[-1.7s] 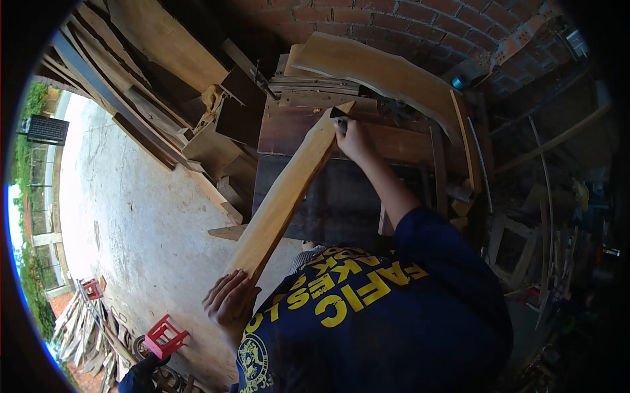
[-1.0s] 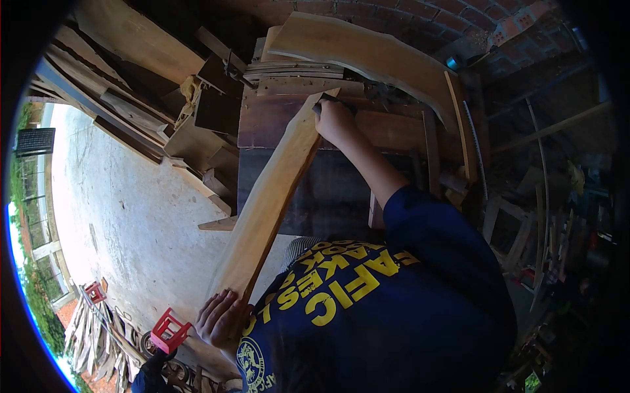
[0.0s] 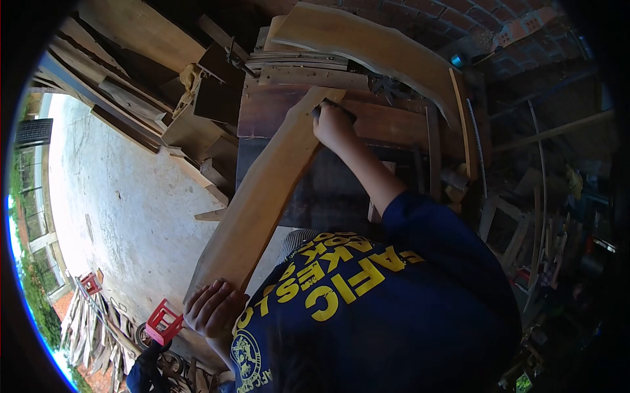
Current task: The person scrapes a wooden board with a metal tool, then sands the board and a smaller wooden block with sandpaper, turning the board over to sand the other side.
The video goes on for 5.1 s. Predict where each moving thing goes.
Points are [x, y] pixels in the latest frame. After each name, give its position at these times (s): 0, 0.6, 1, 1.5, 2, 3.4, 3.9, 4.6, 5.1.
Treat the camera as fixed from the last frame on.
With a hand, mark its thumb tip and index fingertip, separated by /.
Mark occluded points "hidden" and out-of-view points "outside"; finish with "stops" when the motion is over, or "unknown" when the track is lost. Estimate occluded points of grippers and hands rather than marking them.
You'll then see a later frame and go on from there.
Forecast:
long pale wavy-edged wooden board: [266, 190] [271, 192] [275, 193] [278, 190] [277, 194] [284, 201] [279, 222] [275, 243] [276, 262]
folded dark grey sandpaper: [337, 110] [332, 97] [338, 95] [333, 100] [327, 115] [331, 95] [295, 190] [317, 229] [372, 225]
left hand: [243, 295]/[233, 292] [249, 299]/[246, 299] [255, 300]/[253, 299] [253, 299]/[252, 298] [259, 300]/[257, 298] [271, 300]/[272, 294] [276, 296]/[272, 292] [258, 308]/[246, 309] [248, 334]/[243, 330]
right hand: [315, 118]/[321, 111] [326, 101]/[331, 96] [332, 101]/[338, 95] [329, 115]/[331, 111] [328, 121]/[328, 108] [332, 103]/[329, 96] [313, 207]/[291, 190] [319, 249]/[314, 223] [377, 229]/[373, 209]

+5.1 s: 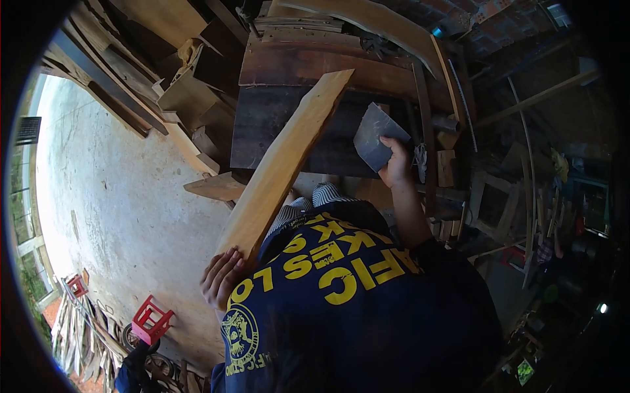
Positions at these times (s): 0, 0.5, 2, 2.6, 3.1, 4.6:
long pale wavy-edged wooden board: [285, 161] [272, 183] [268, 182] [277, 179] [280, 180] [283, 181]
folded dark grey sandpaper: [378, 137] [363, 149] [330, 156] [341, 143] [346, 140] [343, 149]
left hand: [244, 264]/[239, 257] [233, 282]/[231, 275] [232, 267]/[230, 263] [237, 272]/[241, 265] stops
right hand: [384, 137]/[377, 122] [369, 152]/[371, 120] [326, 145]/[328, 150] [335, 139]/[338, 140] [342, 131]/[345, 129] [340, 138]/[343, 136]

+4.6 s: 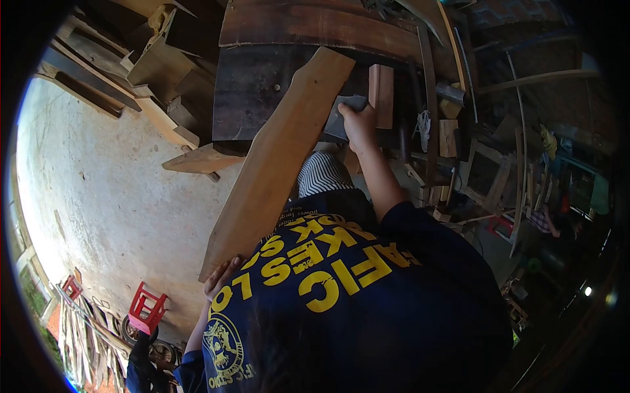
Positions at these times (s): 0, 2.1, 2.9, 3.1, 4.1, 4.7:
long pale wavy-edged wooden board: [279, 155] hidden hidden [276, 152] [275, 152] [251, 152]
folded dark grey sandpaper: [345, 115] [353, 116] [363, 89] [358, 87] [358, 131] [383, 150]
right hand: [341, 102]/[345, 100] [352, 103]/[356, 101] [365, 79]/[371, 76] [360, 78]/[366, 75] [367, 118]/[369, 116] [394, 135]/[391, 131]

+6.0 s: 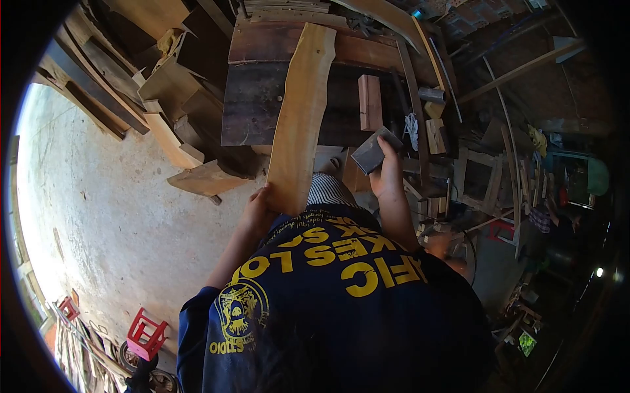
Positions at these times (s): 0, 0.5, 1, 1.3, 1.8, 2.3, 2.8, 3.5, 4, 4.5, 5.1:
long pale wavy-edged wooden board: [300, 116] [307, 116] [320, 106] [318, 99] [316, 79] stops
folded dark grey sandpaper: [374, 150] [368, 156] [334, 138] [331, 129] [330, 118] [329, 89] [319, 114] [319, 123] [319, 130] [314, 129] [295, 98]
left hand: [263, 183]/[277, 183] [281, 179]/[294, 183] [308, 178]/[311, 188] [304, 171]/[303, 180] [249, 93]/[229, 84] [250, 95]/[231, 83] unknown
right hand: [382, 138]/[380, 133] [362, 150]/[370, 142] [320, 152]/[324, 124] [312, 141]/[319, 116] [310, 128]/[323, 108] [311, 97]/[321, 78] [303, 125]/[308, 102] [308, 143]/[304, 113] [308, 154]/[304, 120] [299, 150]/[297, 119] [293, 122]/[287, 89]

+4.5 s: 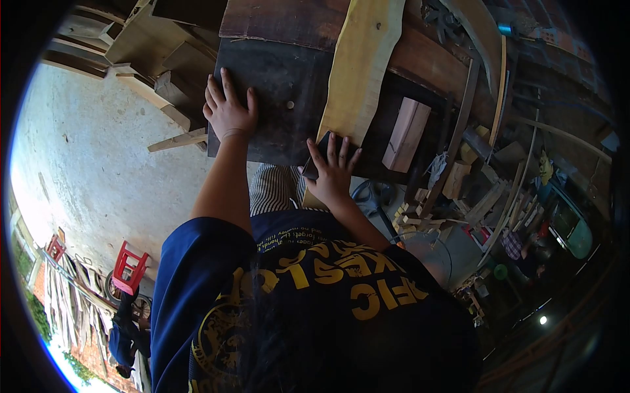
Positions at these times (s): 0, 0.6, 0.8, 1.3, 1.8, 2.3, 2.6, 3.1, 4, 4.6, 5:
folded dark grey sandpaper: [327, 155] [313, 121] [368, 102] [367, 103] [368, 102] [369, 100] [368, 102] [367, 98] [365, 95] [368, 101] [370, 103]
right hand: [303, 172]/[310, 140] [303, 150]/[304, 109] [345, 120]/[356, 87] [341, 116]/[356, 88] unknown

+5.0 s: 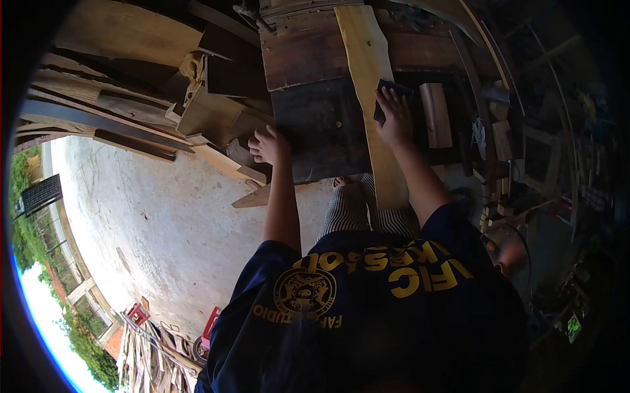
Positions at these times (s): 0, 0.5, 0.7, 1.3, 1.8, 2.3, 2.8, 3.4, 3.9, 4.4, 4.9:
left hand: [269, 126]/[257, 130] [282, 91]/[267, 91] [280, 90]/[269, 92] [270, 93]/[267, 97] [268, 92]/[263, 95] [267, 99]/[264, 102] [277, 100]/[271, 100] [284, 96]/[277, 88] [283, 95]/[275, 99] [286, 96]/[281, 97] [285, 96]/[277, 95]

